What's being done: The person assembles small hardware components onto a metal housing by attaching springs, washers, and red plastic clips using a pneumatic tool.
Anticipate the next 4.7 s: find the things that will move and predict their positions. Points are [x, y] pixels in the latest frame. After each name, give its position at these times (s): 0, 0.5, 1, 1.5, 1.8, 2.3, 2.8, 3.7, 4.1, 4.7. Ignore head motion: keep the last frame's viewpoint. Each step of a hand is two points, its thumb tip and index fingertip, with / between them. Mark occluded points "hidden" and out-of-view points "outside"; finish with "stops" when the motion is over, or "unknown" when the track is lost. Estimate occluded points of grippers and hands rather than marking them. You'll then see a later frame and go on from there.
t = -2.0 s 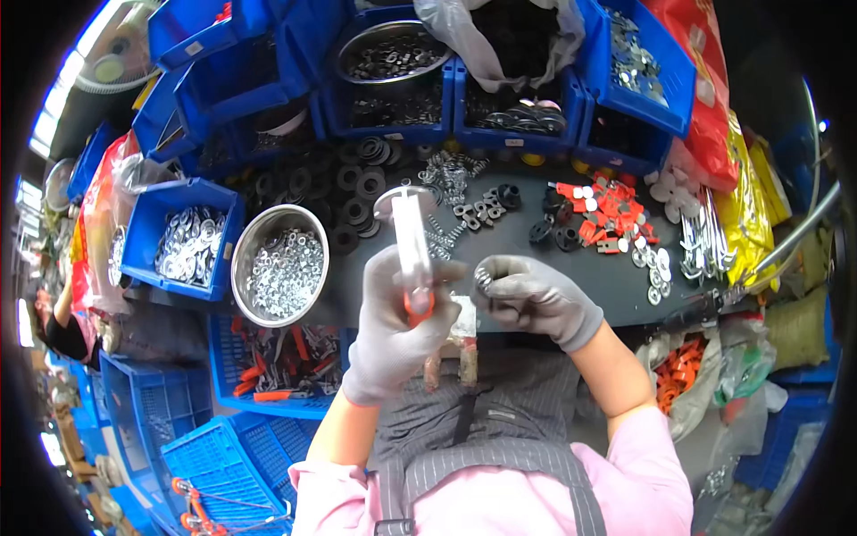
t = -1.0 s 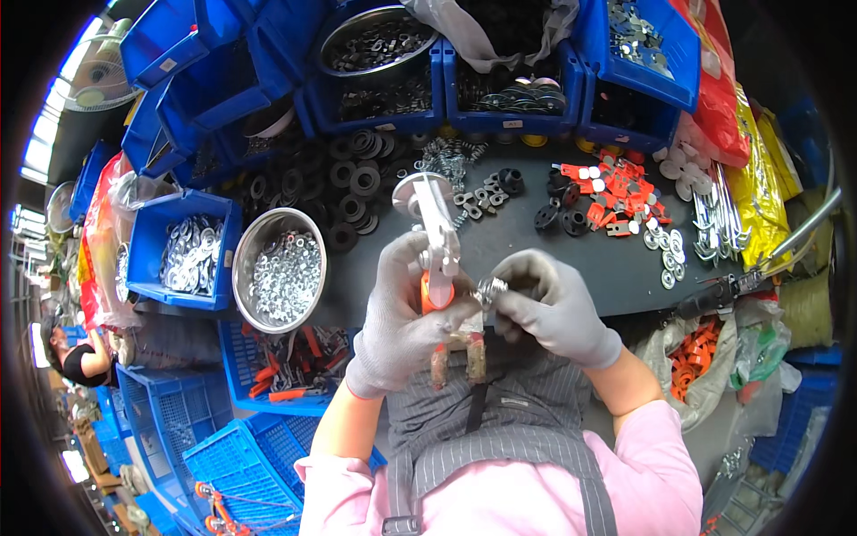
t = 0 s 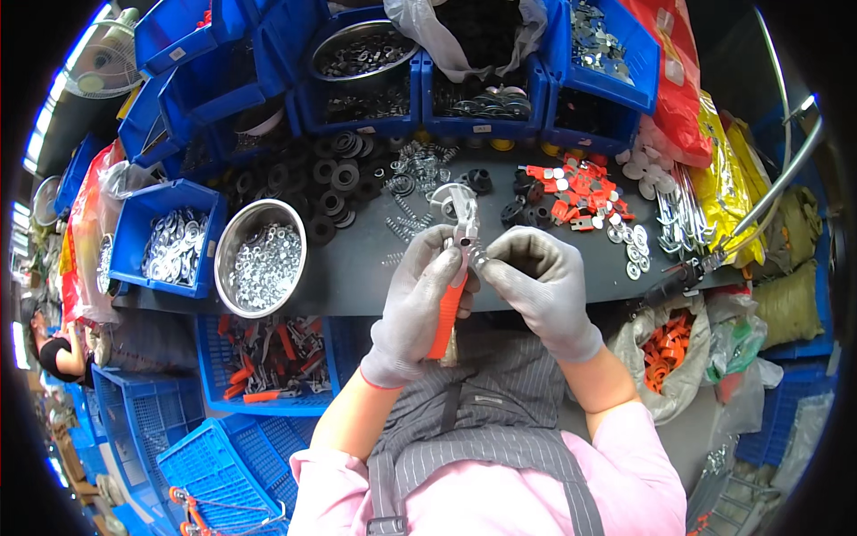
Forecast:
metal housing with orange handle: [462, 248] [472, 241] [501, 224] [500, 229] [488, 220] [485, 217] [445, 228] [362, 220] [484, 237] [537, 256]
steel coil spring: [478, 256] [490, 266] [510, 240] [508, 236] [506, 234] hidden hidden hidden hidden hidden
red plastic clip: hidden hidden [577, 225] [573, 248] [547, 249] [503, 242] [451, 209] [353, 239] [469, 257] [516, 279]
small metal bushing: hidden hidden hidden hidden hidden hidden hidden [397, 198] [509, 217] hidden
left hand: [452, 252]/[465, 239] [467, 267]/[465, 241] [501, 239]/[503, 231] [503, 237]/[506, 233] [498, 237]/[495, 228] [489, 238]/[485, 222] [449, 231]/[464, 190] [351, 275]/[393, 223] [490, 295]/[490, 254] [548, 317]/[533, 257]
right hand: [484, 269]/[483, 266] [497, 273]/[492, 264] [589, 237]/[585, 223] [585, 254]/[586, 249] [552, 266]/[563, 258] [506, 274]/[504, 259] [468, 252]/[442, 226] [403, 195]/[403, 192] [511, 231]/[504, 218] [739, 258]/[744, 253]

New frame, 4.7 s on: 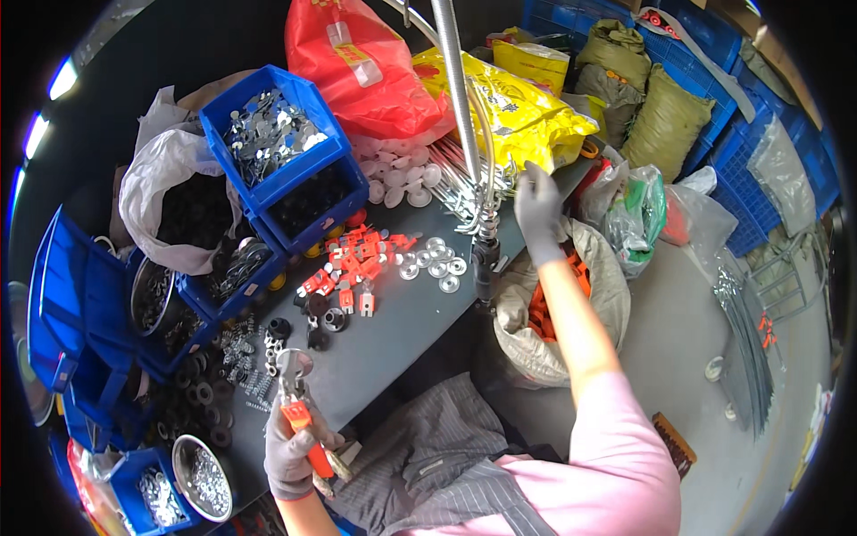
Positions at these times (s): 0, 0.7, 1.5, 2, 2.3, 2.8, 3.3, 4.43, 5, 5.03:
metal housing with orange handle: [293, 391] [267, 376] [196, 461] [203, 465] [203, 472] [223, 482] [214, 523] [325, 491] stops
red plastic clip: [297, 414] [290, 377] [231, 447] [237, 455] [240, 464] [265, 481] [257, 518] hidden hidden hidden
hooked steel rod: hidden [542, 271] [299, 437] [304, 434] [310, 452] [337, 482] [340, 505] hidden hidden hidden
left hand: [314, 436]/[310, 381] [302, 393]/[275, 357] [242, 467]/[204, 444] [253, 473]/[209, 454] [251, 482]/[204, 459] [272, 497]/[221, 469] [268, 529]/[209, 503] [300, 481]/[299, 472] [260, 445]/[254, 431] [268, 453]/[260, 438]
right hand: [526, 176]/[530, 165] [561, 338]/[546, 317] [355, 454]/[319, 440] [345, 448]/[310, 435] [343, 462]/[310, 446] [329, 477]/[297, 462] [337, 502]/[303, 490] [552, 286]/[557, 279] [549, 303]/[546, 302] [547, 306]/[545, 304]

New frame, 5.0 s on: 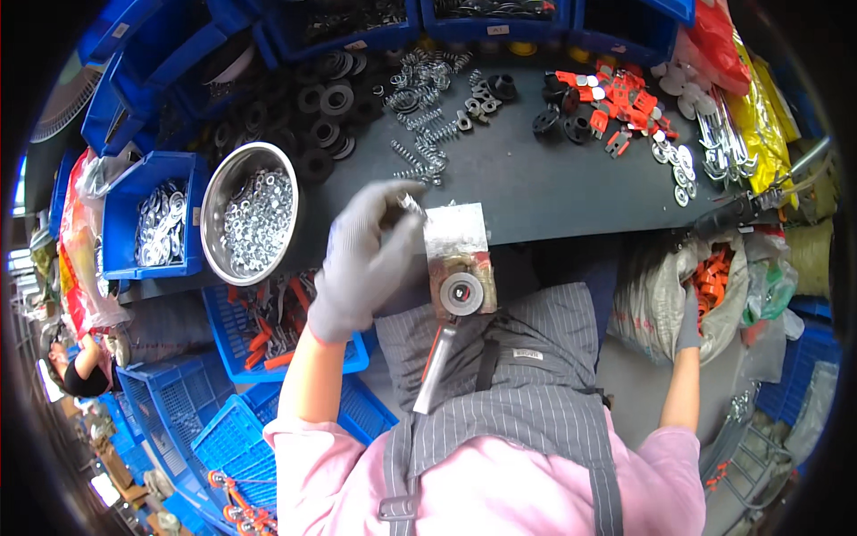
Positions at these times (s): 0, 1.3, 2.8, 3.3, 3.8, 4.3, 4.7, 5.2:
small steel nut: [411, 205] [457, 290] [457, 290] [457, 290] hidden hidden hidden hidden
orange plastic cup: hidden [552, 171] [456, 293] [467, 282] [464, 286] [473, 287] [456, 284] [458, 285]
black rubber washer: hidden [342, 159] [458, 289] [462, 284] hidden hidden hidden hidden
black round cap with holes: hidden hidden hidden [545, 136] [449, 281] [459, 289] stops
left hand: [409, 218]/[413, 191] [369, 163]/[349, 154] [485, 332]/[435, 242] [493, 314]/[461, 244] [489, 311]/[462, 243] [488, 314]/[465, 249] [484, 309]/[467, 256] [487, 313]/[464, 258]
right hand: [687, 283]/[682, 279] [554, 176]/[578, 150] [491, 324]/[474, 312] [548, 150]/[544, 122] [473, 296]/[451, 277] [482, 317]/[459, 292] [502, 324]/[492, 285] [695, 219]/[711, 211]

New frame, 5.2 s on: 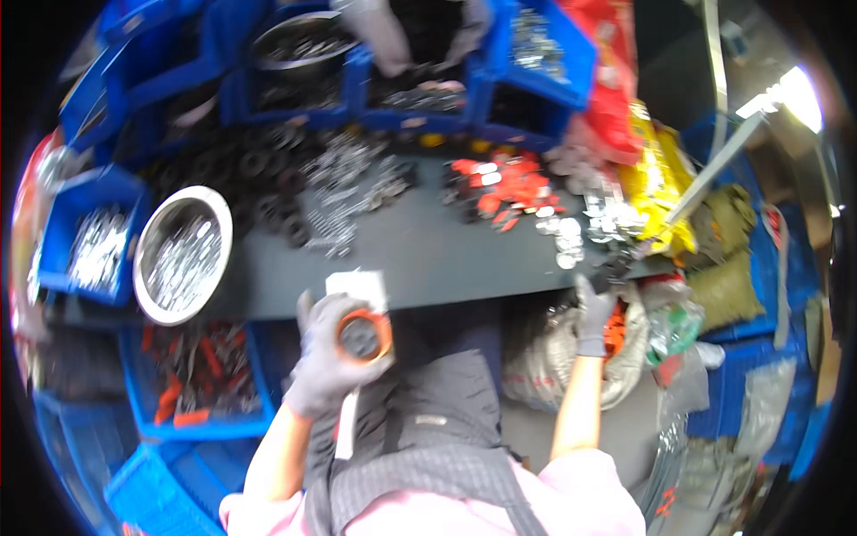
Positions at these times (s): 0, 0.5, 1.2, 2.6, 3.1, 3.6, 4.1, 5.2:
orange plastic cup: [363, 336] [370, 331] [374, 332] [374, 335] [374, 335] [368, 336] [362, 354] hidden
black round cap with holes: [360, 336] [360, 336] [360, 336] [360, 336] [360, 336] [360, 336] [359, 359] hidden
black pneumatic driver: [616, 265] [515, 306] [435, 302] [425, 294] [420, 296] [578, 312] [588, 286] hidden
left hand: [388, 362]/[368, 313] [390, 361]/[372, 309] [392, 357]/[370, 307] [392, 363]/[371, 312] [393, 365]/[370, 308] [390, 365]/[370, 317] [392, 382]/[378, 327] unknown
right hand: [582, 278]/[597, 269] [497, 305]/[524, 238] [364, 310]/[409, 223] [353, 321]/[356, 262] [347, 321]/[348, 263] [506, 314]/[538, 243] [560, 310]/[581, 297] [255, 525]/[211, 522]

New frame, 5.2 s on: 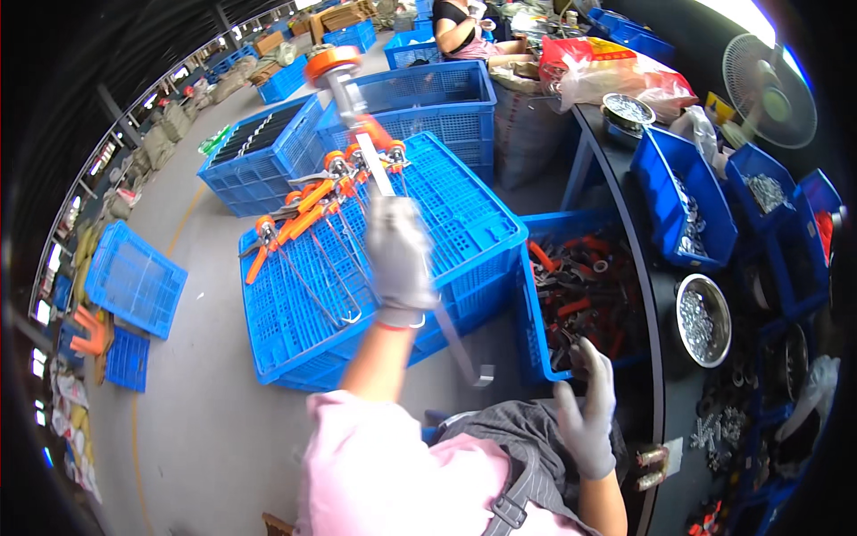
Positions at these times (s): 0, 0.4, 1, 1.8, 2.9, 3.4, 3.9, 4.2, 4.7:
metal housing with orange handle: [351, 107] [302, 204] [405, 201] hidden hidden hidden hidden hidden hidden
hooked steel rod: [426, 281] [310, 302] hidden hidden hidden hidden hidden hidden hidden
orange plastic cup: [333, 63] [285, 187] hidden hidden hidden hidden hidden hidden hidden
metal housing with orange handle: hidden hidden hidden hidden [742, 458] [757, 415] [742, 476] [736, 484] [733, 487]
steel coil spring: hidden hidden hidden hidden hidden [726, 456] [734, 488] [728, 497] [717, 492]
left hand: [395, 201]/[385, 176] [301, 233]/[298, 226] [585, 316]/[593, 302] [592, 309]/[597, 312] [724, 489]/[741, 468] [748, 438]/[759, 417] [746, 475]/[745, 476] [728, 491]/[736, 483] [728, 491]/[726, 491]
right hand: [568, 384]/[581, 344] [576, 404]/[576, 388] [680, 508]/[687, 506] [706, 474]/[718, 471] [712, 494]/[710, 493] [733, 464]/[743, 461] [738, 497]/[739, 494] [732, 505]/[733, 502] outside

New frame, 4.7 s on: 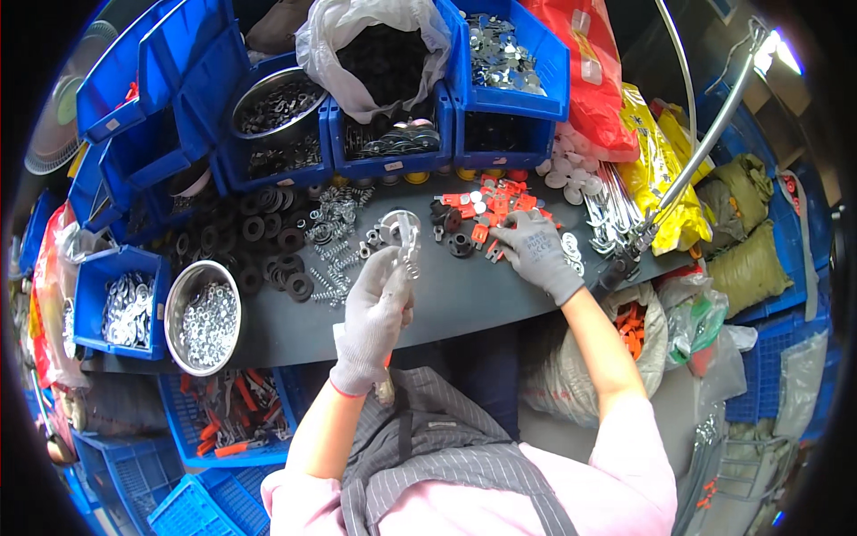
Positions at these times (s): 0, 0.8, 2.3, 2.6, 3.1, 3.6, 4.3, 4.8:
metal housing with orange handle: [400, 248] [395, 260] [286, 249] [267, 270] [328, 274] [483, 299] [459, 316] [430, 272]
red plastic clip: [497, 249] [433, 296] [271, 226] [249, 268] [312, 296] [498, 325] [478, 346] [438, 273]
hooked steel rod: hidden hidden hidden hidden hidden hidden [632, 294] [564, 369]
left hand: [402, 267]/[408, 255] [409, 281]/[401, 261] [288, 244]/[296, 206] [258, 280]/[288, 242] [319, 324]/[355, 273] [489, 350]/[475, 284] [473, 368]/[452, 298] [445, 299]/[440, 246]
right hand: [504, 248]/[501, 237] [444, 313]/[440, 292] [337, 233]/[303, 212] [379, 255]/[376, 244] [370, 254]/[370, 241] [551, 295]/[545, 284] [626, 325]/[622, 326] [599, 406]/[599, 381]

